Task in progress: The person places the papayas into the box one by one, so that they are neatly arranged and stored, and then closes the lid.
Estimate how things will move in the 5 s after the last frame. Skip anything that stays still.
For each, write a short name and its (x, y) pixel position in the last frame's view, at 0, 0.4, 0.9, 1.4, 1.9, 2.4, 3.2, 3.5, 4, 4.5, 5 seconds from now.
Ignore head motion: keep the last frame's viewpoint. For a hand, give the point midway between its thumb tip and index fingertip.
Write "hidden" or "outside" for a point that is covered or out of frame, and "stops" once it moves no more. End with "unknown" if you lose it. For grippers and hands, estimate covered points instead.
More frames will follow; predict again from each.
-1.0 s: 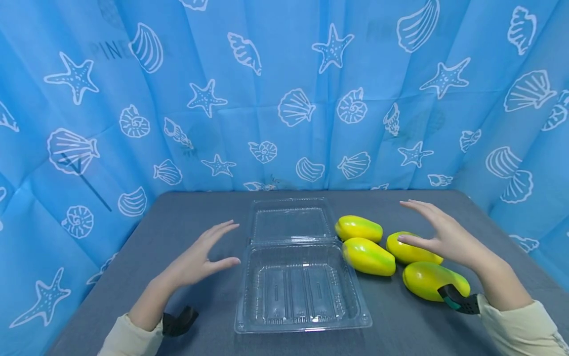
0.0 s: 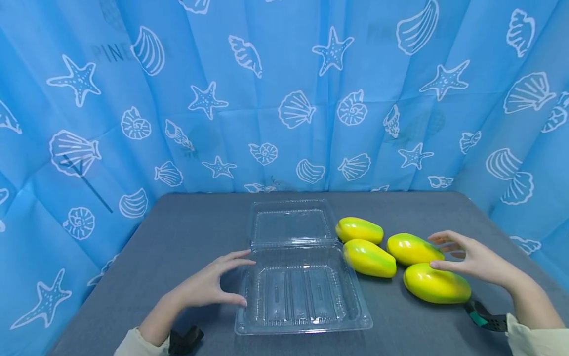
yellow-green papaya: (437, 284) (437, 284) (437, 284) (437, 284) (437, 286) (437, 286) (437, 277) (435, 275) (428, 269) (412, 260) (398, 255)
right hand: (435, 250) (447, 260) (452, 273) (451, 278) (448, 280) (450, 279) (448, 268) (445, 264) (436, 257) (423, 249) (409, 245)

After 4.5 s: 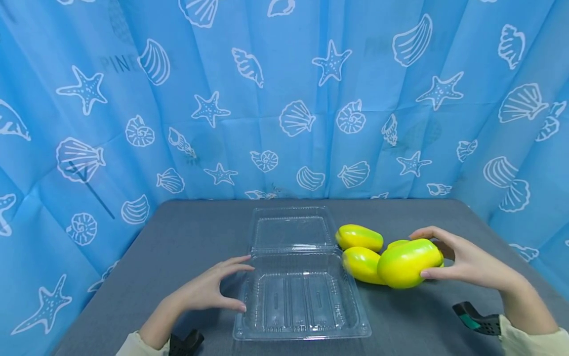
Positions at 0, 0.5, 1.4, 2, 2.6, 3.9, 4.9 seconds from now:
yellow-green papaya: (411, 263) (397, 258) (366, 255) (356, 257) (337, 259) (309, 256) (297, 261)
right hand: (421, 254) (408, 250) (376, 245) (362, 246) (344, 249) (312, 249) (296, 254)

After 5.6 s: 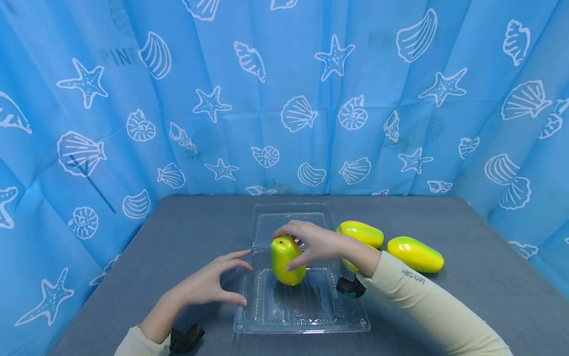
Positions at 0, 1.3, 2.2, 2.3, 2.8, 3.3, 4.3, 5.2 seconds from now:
yellow-green papaya: (288, 260) (275, 265) stops
right hand: (285, 254) (270, 259) (264, 261) (265, 260) (281, 249) (315, 244) (393, 240) (428, 249)

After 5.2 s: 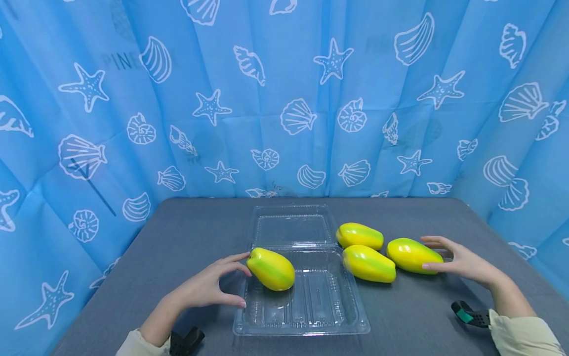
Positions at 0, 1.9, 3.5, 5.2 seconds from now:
yellow-green papaya: (415, 255) (413, 239) (384, 241) (340, 254)
right hand: (427, 250) (426, 238) (398, 239) (350, 248)

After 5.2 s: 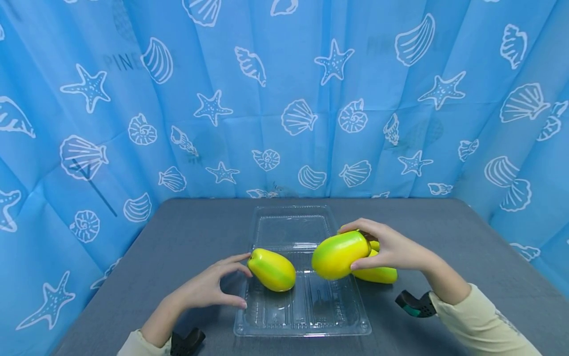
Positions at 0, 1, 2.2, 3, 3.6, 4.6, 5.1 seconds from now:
yellow-green papaya: (341, 254) (319, 266) (292, 292) (287, 300) (279, 303) (272, 306) (272, 306)
right hand: (351, 248) (325, 258) (294, 285) (281, 295) (274, 296) (264, 299) (275, 290)

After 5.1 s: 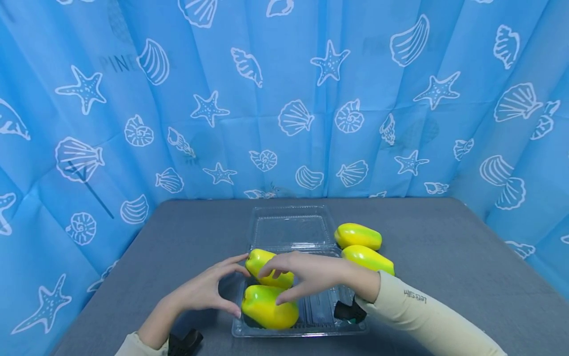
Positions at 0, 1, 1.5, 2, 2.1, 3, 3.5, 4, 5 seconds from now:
yellow-green papaya: (369, 260) (369, 260) (369, 260) (369, 260) (369, 260) (366, 262) (366, 262) (371, 260) (369, 245)
right hand: (273, 290) (341, 250) (372, 244) (390, 254) (391, 256) (385, 263) (386, 262) (391, 259) (390, 244)

